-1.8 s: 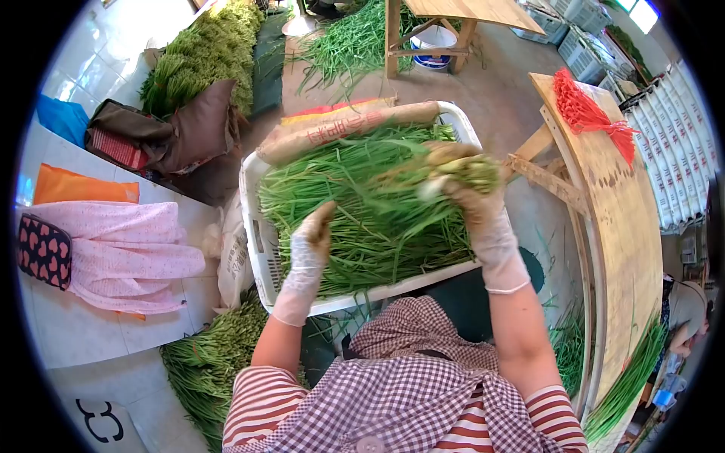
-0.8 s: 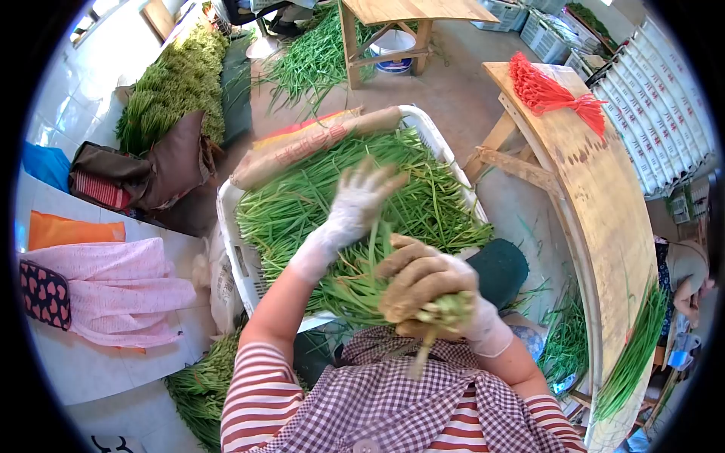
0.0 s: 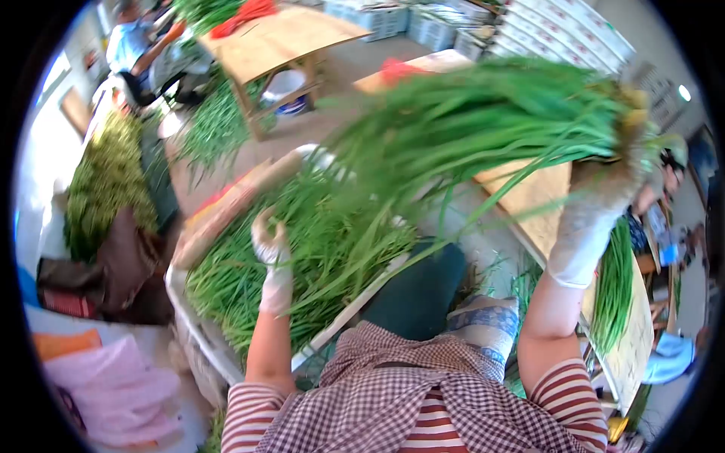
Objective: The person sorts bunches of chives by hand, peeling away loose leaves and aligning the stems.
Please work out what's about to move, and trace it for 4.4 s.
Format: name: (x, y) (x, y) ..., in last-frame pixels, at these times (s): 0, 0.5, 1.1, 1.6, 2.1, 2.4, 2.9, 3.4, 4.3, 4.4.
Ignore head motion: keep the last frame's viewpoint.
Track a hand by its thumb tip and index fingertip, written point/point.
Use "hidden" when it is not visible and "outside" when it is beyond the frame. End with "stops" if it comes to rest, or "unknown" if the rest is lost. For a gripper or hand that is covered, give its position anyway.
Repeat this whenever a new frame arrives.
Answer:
bunch of green chives: (487, 125) (526, 181) (549, 216) (555, 256) (558, 248) (589, 179) (642, 157) (617, 133) (579, 122) (622, 158)
left hand: (280, 225)/(271, 209) (436, 247)/(441, 221) (511, 304)/(515, 304) (531, 240)/(544, 238) (555, 274)/(566, 279) (614, 155)/(608, 142) (654, 176)/(652, 146) (586, 150)/(582, 120) (600, 98)/(591, 91) (644, 115)/(637, 117)
right hand: (642, 119)/(625, 90) (565, 260)/(572, 247) (592, 297)/(592, 285) (587, 344)/(593, 329) (560, 336)/(571, 325) (571, 318)/(582, 296) (608, 192)/(621, 155) (608, 135)/(599, 122) (566, 279)/(569, 262) (572, 286)/(568, 270)

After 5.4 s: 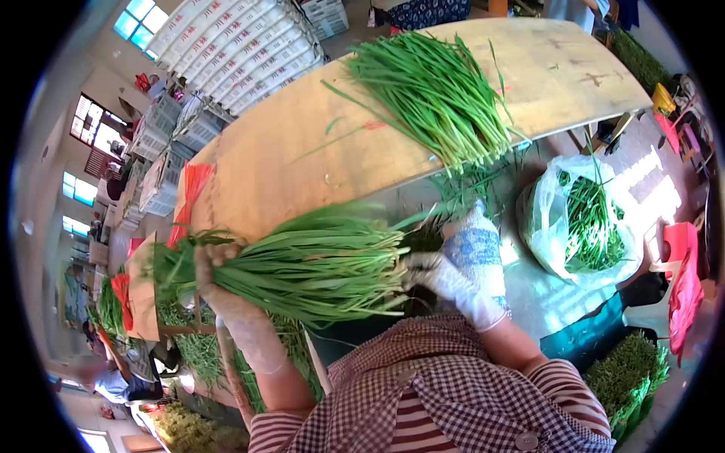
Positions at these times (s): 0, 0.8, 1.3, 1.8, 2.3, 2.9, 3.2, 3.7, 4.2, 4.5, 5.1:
bunch of green chives: (294, 266) (284, 279) (280, 286) (263, 300) (271, 303) (271, 308) (265, 300) (262, 293) (262, 283) (260, 278) (254, 272)
left hand: (200, 246)/(209, 242) (186, 296)/(198, 302) (186, 302)/(199, 305) (186, 316)/(195, 315) (180, 308)/(191, 310) (180, 296)/(191, 303) (177, 305)/(191, 309) (178, 296)/(192, 305) (182, 284)/(194, 298) (178, 291)/(190, 300) (174, 295)/(185, 300)
right hand: (403, 277)/(396, 272) (412, 242)/(407, 230) (362, 287)/(358, 273) (424, 233)/(424, 224) (419, 246)/(417, 237) (351, 287)/(344, 269) (403, 234)/(404, 221) (360, 290)/(352, 278) (346, 278)/(335, 263) (402, 230)/(401, 226) (390, 225)/(384, 228)

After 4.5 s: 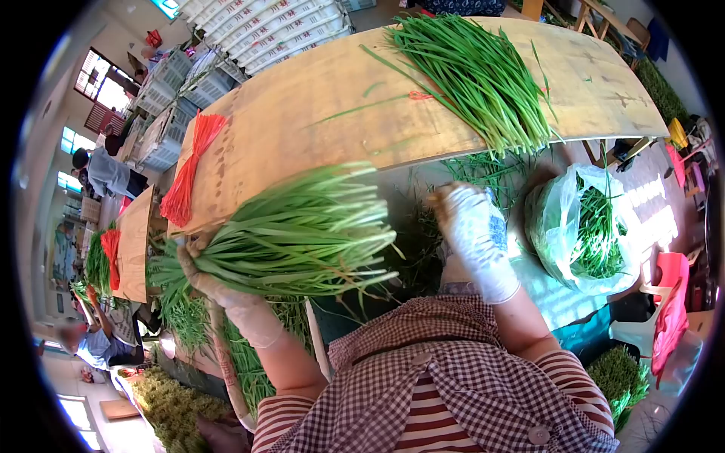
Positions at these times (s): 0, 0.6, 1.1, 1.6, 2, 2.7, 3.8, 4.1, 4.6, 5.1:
bunch of green chives: (283, 238) (275, 231) (277, 231) (276, 231) (281, 226) (273, 209) (274, 204) (279, 196) (276, 198) (270, 196)
left hand: (184, 247)/(198, 258) (177, 251)/(189, 258) (180, 253)/(194, 258) (177, 250)/(191, 257) (184, 246)/(197, 249) (176, 241)/(186, 244) (185, 234)/(194, 220) (203, 227)/(199, 213) (187, 233)/(193, 217) (178, 232)/(186, 221)
right hand: (438, 205)/(438, 200) (432, 197)/(424, 199) (379, 226)/(374, 225) (415, 181)/(408, 184) (377, 230)/(380, 202) (406, 223)/(405, 207) (454, 195)/(437, 186) (382, 205)/(371, 201) (379, 228)/(381, 214) (419, 206)/(418, 206)

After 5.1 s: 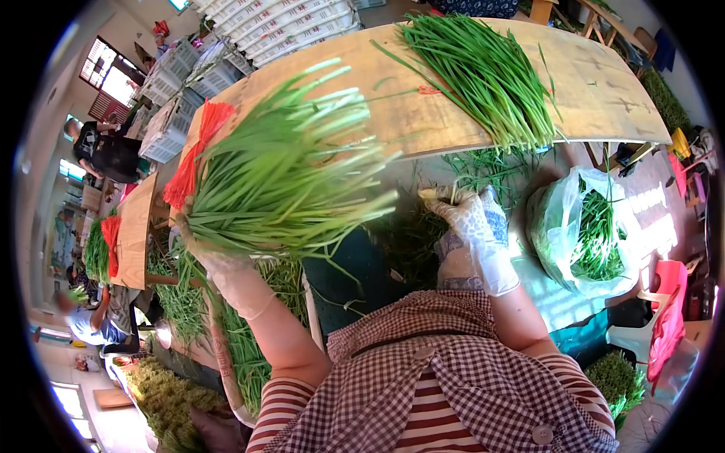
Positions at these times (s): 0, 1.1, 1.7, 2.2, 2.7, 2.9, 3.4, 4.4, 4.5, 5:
bunch of green chives: (278, 181) (274, 189) (289, 202) (347, 219) (335, 225) (306, 221) (290, 221) (241, 236) (253, 219) (283, 215)
left hand: (183, 213)/(191, 202) (178, 225)/(176, 205) (186, 211)/(199, 214) (294, 179)/(283, 160) (239, 172)/(249, 174) (204, 198)/(214, 207) (188, 228)/(203, 236) (165, 253)/(179, 256) (161, 254)/(175, 254) (183, 235)/(191, 240)
right hand: (426, 196)/(424, 197) (439, 217)/(438, 205) (358, 272)/(353, 258) (389, 207)/(379, 182) (421, 190)/(410, 184) (420, 201)/(408, 193) (392, 213)/(393, 195) (415, 198)/(418, 185) (400, 201)/(400, 181) (380, 229)/(378, 201)

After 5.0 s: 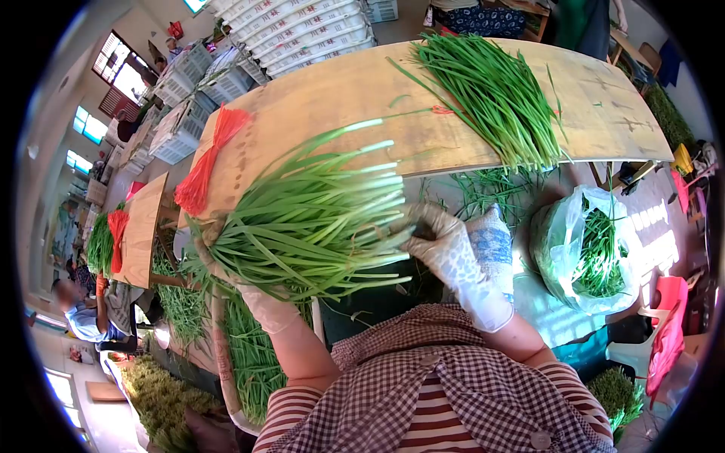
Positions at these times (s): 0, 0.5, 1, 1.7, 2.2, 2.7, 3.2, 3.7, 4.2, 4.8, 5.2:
bunch of green chives: (300, 224) (307, 226) (296, 230) (294, 239) (299, 241) (301, 239) (301, 236) (286, 241) (285, 240) (303, 236) (305, 237)
left hand: (200, 236)/(208, 242) (207, 233)/(219, 235) (188, 249)/(202, 257) (192, 256)/(206, 264) (196, 256)/(207, 264) (200, 257)/(213, 264) (199, 254)/(214, 263) (186, 260)/(197, 269) (190, 258)/(197, 266) (206, 249)/(216, 252) (207, 248)/(219, 252)
right hand: (394, 242)/(393, 215) (383, 246)/(381, 225) (413, 244)/(411, 229) (416, 239)/(421, 234) (370, 284)/(368, 259) (376, 273)/(375, 257) (397, 273)/(401, 259) (463, 208)/(466, 206) (493, 205)/(498, 197) (379, 258)/(376, 242) (370, 262)/(368, 251)

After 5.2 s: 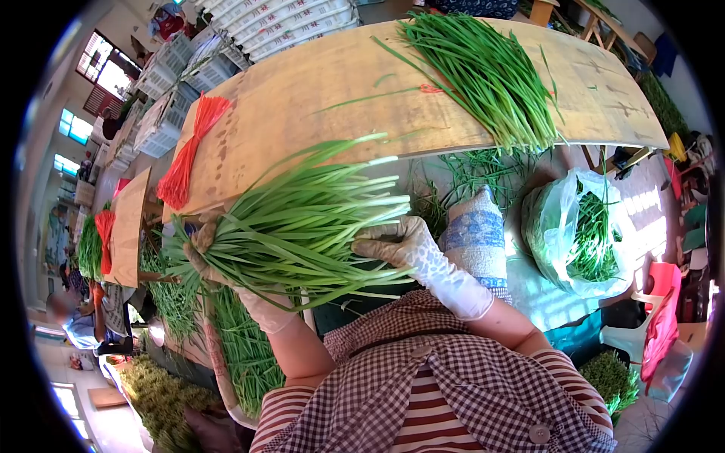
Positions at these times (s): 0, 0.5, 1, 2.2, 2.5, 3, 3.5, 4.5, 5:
bunch of green chives: (289, 226) (288, 228) (225, 265) (243, 210) (241, 205) (272, 219) (283, 228) (274, 232) (264, 243)
left hand: (188, 245)/(200, 248) (184, 243)/(204, 255) (142, 288)/(144, 282) (301, 218)/(304, 194) (286, 207)/(285, 186) (228, 192)/(248, 171) (184, 230)/(187, 220) (181, 241)/(183, 236) (183, 246)/(190, 233)
right hand: (356, 251)/(355, 239) (404, 246)/(409, 238) (513, 190)/(510, 180) (359, 203)/(353, 199) (451, 208)/(459, 202) (482, 55)/(482, 52) (415, 202)/(414, 180) (467, 203)/(468, 200) (373, 235)/(371, 218)

